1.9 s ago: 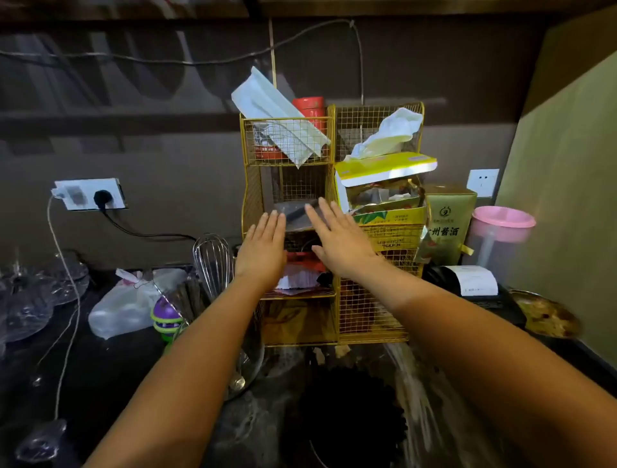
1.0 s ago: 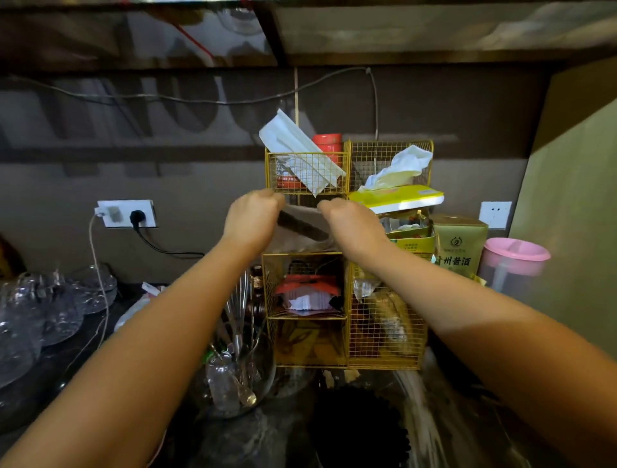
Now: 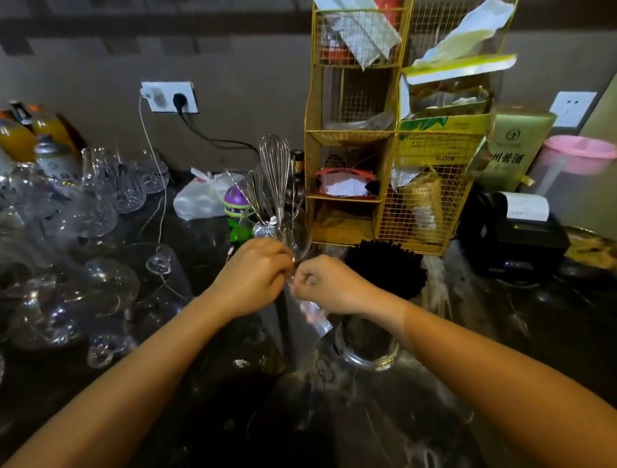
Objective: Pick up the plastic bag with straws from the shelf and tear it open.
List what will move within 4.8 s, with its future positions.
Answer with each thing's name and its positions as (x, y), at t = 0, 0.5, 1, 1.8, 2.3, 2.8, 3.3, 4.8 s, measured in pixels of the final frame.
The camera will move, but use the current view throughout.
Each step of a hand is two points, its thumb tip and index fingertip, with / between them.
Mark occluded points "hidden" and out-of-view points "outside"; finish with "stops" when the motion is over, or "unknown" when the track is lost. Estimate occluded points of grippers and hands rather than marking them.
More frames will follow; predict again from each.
clear plastic zip bag: (301, 314) (308, 349) (306, 350) (309, 352) (307, 360) (308, 358) (313, 350) (282, 308)
bunch of black straws: (286, 328) (307, 373) (304, 374) (307, 378) (305, 382) (305, 380) (302, 371) (280, 313)
left hand: (281, 275)/(282, 281) (308, 281)/(312, 308) (311, 283)/(321, 323) (313, 291)/(318, 330) (312, 300)/(314, 322) (304, 297)/(308, 321) (299, 299)/(305, 320) (248, 266)/(236, 269)
right hand: (292, 287)/(296, 296) (292, 300)/(294, 305) (290, 309)/(309, 319) (299, 316)/(309, 323) (294, 325)/(299, 333) (297, 313)/(299, 327) (307, 310)/(311, 327) (329, 307)/(343, 332)

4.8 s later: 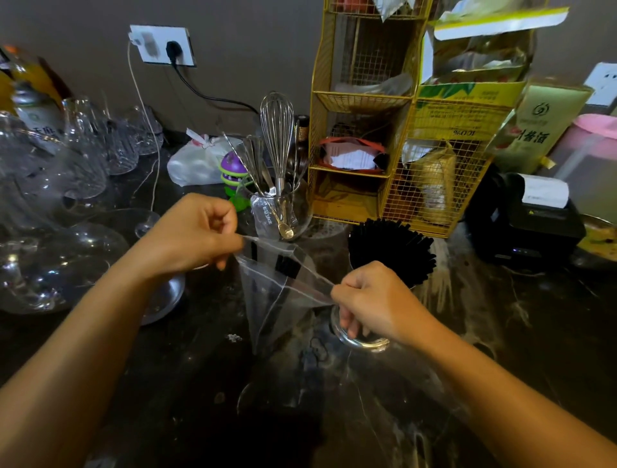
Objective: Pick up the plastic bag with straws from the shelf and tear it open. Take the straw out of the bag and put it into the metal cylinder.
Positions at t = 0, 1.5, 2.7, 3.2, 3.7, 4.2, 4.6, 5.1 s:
clear plastic zip bag: (278, 290) (440, 107) (474, 78) (494, 30) outside outside (227, 20) (254, 299)
bunch of black straws: (276, 294) (393, 147) (383, 176) (359, 193) (357, 201) stops
single black straw: hidden hidden hidden (395, 152) (442, 237) stops
left hand: (243, 241)/(228, 244) (397, 157)/(411, 136) (396, 162)/(419, 128) (401, 130)/(422, 102) (397, 87)/(423, 73) outside (217, 82)/(228, 105) (240, 285)/(228, 265)
right hand: (329, 290)/(342, 318) (411, 162)/(397, 140) (422, 160)/(428, 151) (407, 147)/(419, 133) (438, 120)/(440, 110) (428, 10)/outside (302, 85)/(288, 77) (292, 292)/(298, 257)

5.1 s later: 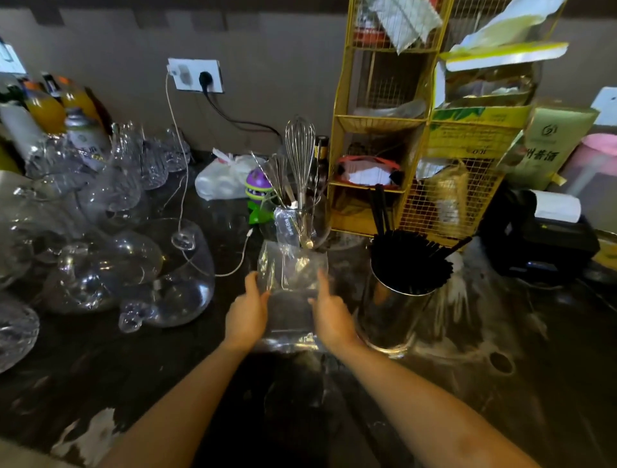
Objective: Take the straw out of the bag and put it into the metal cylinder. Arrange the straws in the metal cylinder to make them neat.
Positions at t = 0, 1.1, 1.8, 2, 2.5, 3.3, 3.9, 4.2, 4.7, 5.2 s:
clear plastic zip bag: (291, 295) (332, 296) stops
bunch of black straws: (380, 212) (380, 212) (374, 209) (377, 209) (408, 173) (459, 147) (421, 174) (407, 202) (410, 242) hidden
left hand: (267, 290)/(255, 272) (316, 262)/(314, 237) (395, 216)/(390, 215) (393, 211)/(387, 217) (430, 139)/(415, 145) (417, 207)/(437, 198) (456, 147)/(478, 82) (428, 184)/(445, 149) (425, 235)/(424, 198) (430, 251)/(424, 232)
right hand: (314, 298)/(320, 265) (298, 288)/(313, 240) (375, 234)/(377, 221) (375, 228)/(380, 228) (404, 176)/(411, 171) (444, 138)/(434, 134) (398, 191)/(383, 184) (388, 215)/(379, 193) (417, 239)/(394, 212) (463, 210)/(447, 185)

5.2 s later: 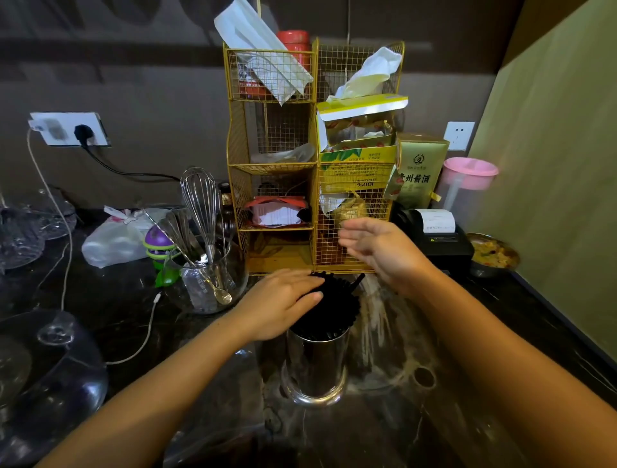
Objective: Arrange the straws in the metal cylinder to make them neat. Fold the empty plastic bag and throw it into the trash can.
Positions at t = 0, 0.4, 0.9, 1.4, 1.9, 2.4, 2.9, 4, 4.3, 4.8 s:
clear plastic zip bag: (222, 405) (222, 405) (222, 405) (222, 405) (222, 405) (222, 405) (222, 405) (222, 405) (222, 405) (155, 416)
single black straw: (355, 284) (362, 280) (353, 257) (336, 178) (350, 207) (348, 248) hidden hidden hidden hidden
left hand: (330, 297)/(327, 273) (364, 287)/(360, 267) (364, 250)/(347, 254) (327, 167)/(334, 168) (336, 273)/(338, 258) (350, 250)/(362, 210) (347, 303)/(353, 264) (191, 362)/(182, 308) (157, 434)/(165, 376) (182, 418)/(190, 378)
right hand: (355, 248)/(339, 225) (365, 288)/(354, 268) (345, 282)/(346, 277) (357, 210)/(345, 201) (341, 202)/(356, 183) (331, 270)/(332, 267) (337, 292)/(332, 277) (200, 349)/(211, 282) (263, 403)/(237, 355) (262, 409)/(245, 372)

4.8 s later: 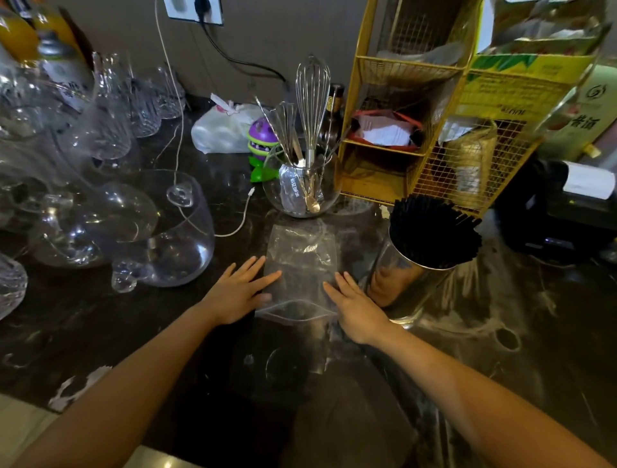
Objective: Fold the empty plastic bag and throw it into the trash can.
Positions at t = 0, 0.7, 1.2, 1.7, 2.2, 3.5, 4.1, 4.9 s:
clear plastic zip bag: (300, 273) (295, 265) (294, 268) (296, 267) (297, 263) (293, 265) (306, 278) outside
left hand: (269, 294)/(278, 266) (265, 267)/(271, 275) (266, 293)/(276, 271) (287, 288)/(294, 264) (285, 278)/(294, 260) (284, 268)/(284, 257) (294, 277)/(289, 277) outside
right hand: (337, 311)/(326, 276) (319, 272)/(326, 260) (323, 288)/(319, 276) (300, 293)/(304, 265) (317, 281)/(306, 264) (312, 260)/(319, 254) (324, 275)/(327, 271) outside

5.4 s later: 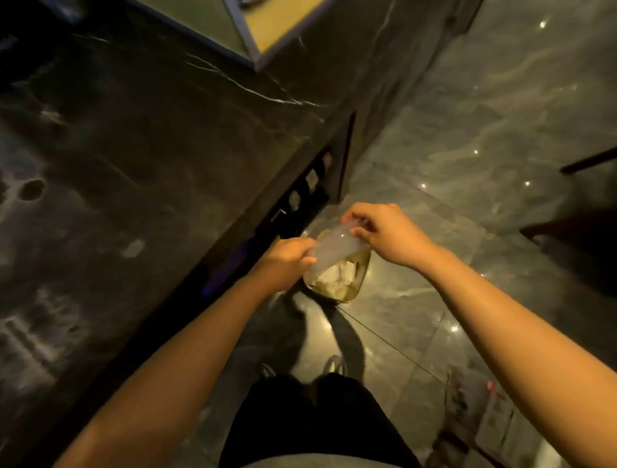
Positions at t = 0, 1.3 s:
clear plastic zip bag: (335, 247) (339, 275)
left hand: (313, 256)/(313, 253) (319, 272)/(313, 256)
right hand: (350, 231)/(339, 223) (321, 289)/(318, 278)

